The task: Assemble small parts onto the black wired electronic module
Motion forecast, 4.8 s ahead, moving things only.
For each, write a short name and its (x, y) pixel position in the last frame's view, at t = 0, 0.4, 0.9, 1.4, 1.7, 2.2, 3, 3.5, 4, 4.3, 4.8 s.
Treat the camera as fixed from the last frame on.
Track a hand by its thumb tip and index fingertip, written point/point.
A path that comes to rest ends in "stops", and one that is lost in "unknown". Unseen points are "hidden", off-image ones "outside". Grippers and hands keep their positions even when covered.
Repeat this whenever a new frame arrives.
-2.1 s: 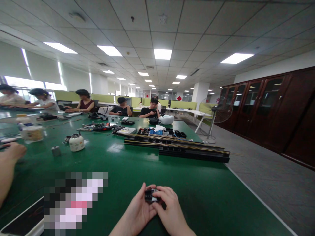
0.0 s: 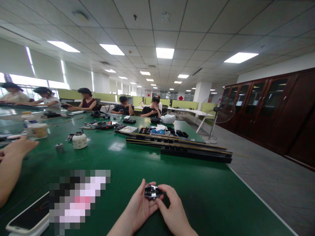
small gray part: (153, 195) (154, 195) (154, 195) (153, 195) (153, 196) (155, 197) (158, 195) (172, 184) (178, 183) (177, 182) (164, 189)
right hand: (160, 201)/(156, 189) (161, 199)/(157, 188) (160, 199)/(157, 189) (160, 200)/(157, 189) (159, 203)/(156, 190) (159, 204)/(154, 196) (160, 199)/(157, 193) (173, 187)/(172, 180) (179, 186)/(178, 178) (178, 186)/(177, 178) (165, 193)/(163, 186)

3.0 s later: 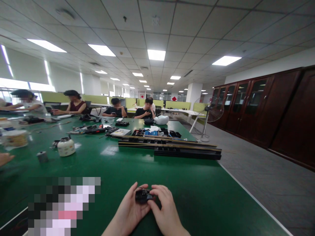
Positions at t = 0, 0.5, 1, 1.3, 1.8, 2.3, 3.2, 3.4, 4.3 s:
black wired electronic module: (143, 195) (141, 194) (142, 194) (141, 193) (142, 194) (143, 196) (143, 197) (146, 194) (147, 200)
small gray part: (150, 197) (164, 185) (170, 183) (169, 182) (156, 190) (147, 199) (145, 200) (147, 198) (148, 203)
left hand: (141, 184)/(146, 187) (139, 182)/(143, 185) (138, 182)/(143, 184) (138, 181)/(144, 184) (138, 181)/(143, 184) (141, 183)/(146, 187) (142, 185)/(147, 189) (142, 185)/(146, 183) (141, 206)/(144, 193)
right hand: (152, 201)/(149, 196) (165, 188)/(163, 180) (171, 186)/(169, 178) (169, 186)/(168, 178) (157, 194)/(155, 188) (150, 203)/(146, 195) (150, 207)/(143, 195) (154, 203)/(151, 187) (155, 205)/(152, 191)

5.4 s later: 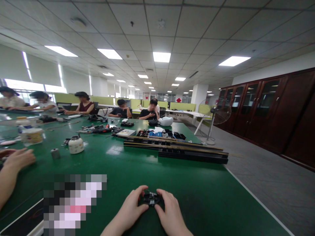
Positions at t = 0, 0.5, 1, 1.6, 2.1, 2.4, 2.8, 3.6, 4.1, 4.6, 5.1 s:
right hand: (160, 207)/(156, 192) (157, 208)/(154, 194) (156, 208)/(153, 202) stops

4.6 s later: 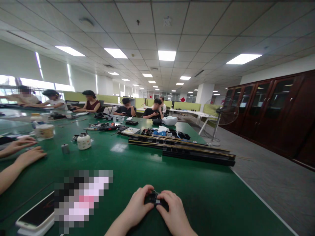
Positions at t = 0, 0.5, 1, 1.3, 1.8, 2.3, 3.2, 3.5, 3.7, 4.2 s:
small gray part: (158, 201) (158, 201) (158, 202) (158, 202) (158, 201) (157, 201) (174, 187) (183, 185) (185, 184) (164, 193)
right hand: (160, 206)/(157, 201) (161, 206)/(157, 200) (161, 206)/(157, 201) (161, 206)/(157, 201) (161, 206)/(157, 200) (161, 206)/(156, 200) (176, 190)/(175, 183) (184, 187)/(185, 179) (185, 186)/(186, 179) (165, 197)/(162, 190)

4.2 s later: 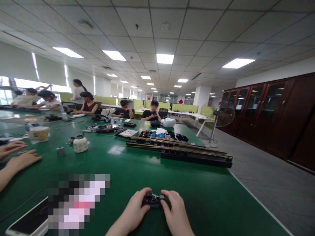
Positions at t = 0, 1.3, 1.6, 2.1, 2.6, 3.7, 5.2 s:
small gray part: (162, 197) (155, 205) (155, 204) (156, 203) (156, 202) (153, 200) (153, 205)
left hand: (146, 208)/(151, 192) (148, 208)/(152, 193) (147, 208)/(152, 193) (148, 208)/(153, 191) (154, 206)/(153, 190) (153, 197)/(151, 183) (148, 184)/(156, 190)
right hand: (164, 200)/(160, 193) (157, 208)/(153, 202) (157, 208)/(154, 203) (158, 209)/(154, 200) (158, 203)/(153, 199) (158, 205)/(156, 194) (156, 209)/(152, 203)

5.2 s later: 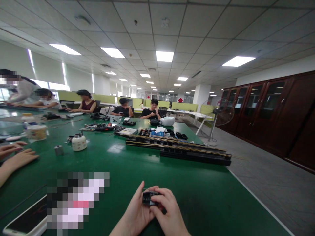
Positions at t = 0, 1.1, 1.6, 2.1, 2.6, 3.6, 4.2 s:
black wired electronic module: (150, 198) (150, 198) (150, 197) (149, 195) (147, 192) (149, 195) (149, 197)
small gray part: (152, 203) (153, 203) (153, 202) (160, 196) (180, 184) (157, 198) (152, 200)
right hand: (155, 207)/(151, 201) (155, 207)/(151, 199) (155, 206)/(151, 199) (160, 199)/(158, 194) (179, 186)/(179, 180) (158, 201)/(155, 195) (156, 203)/(152, 197)

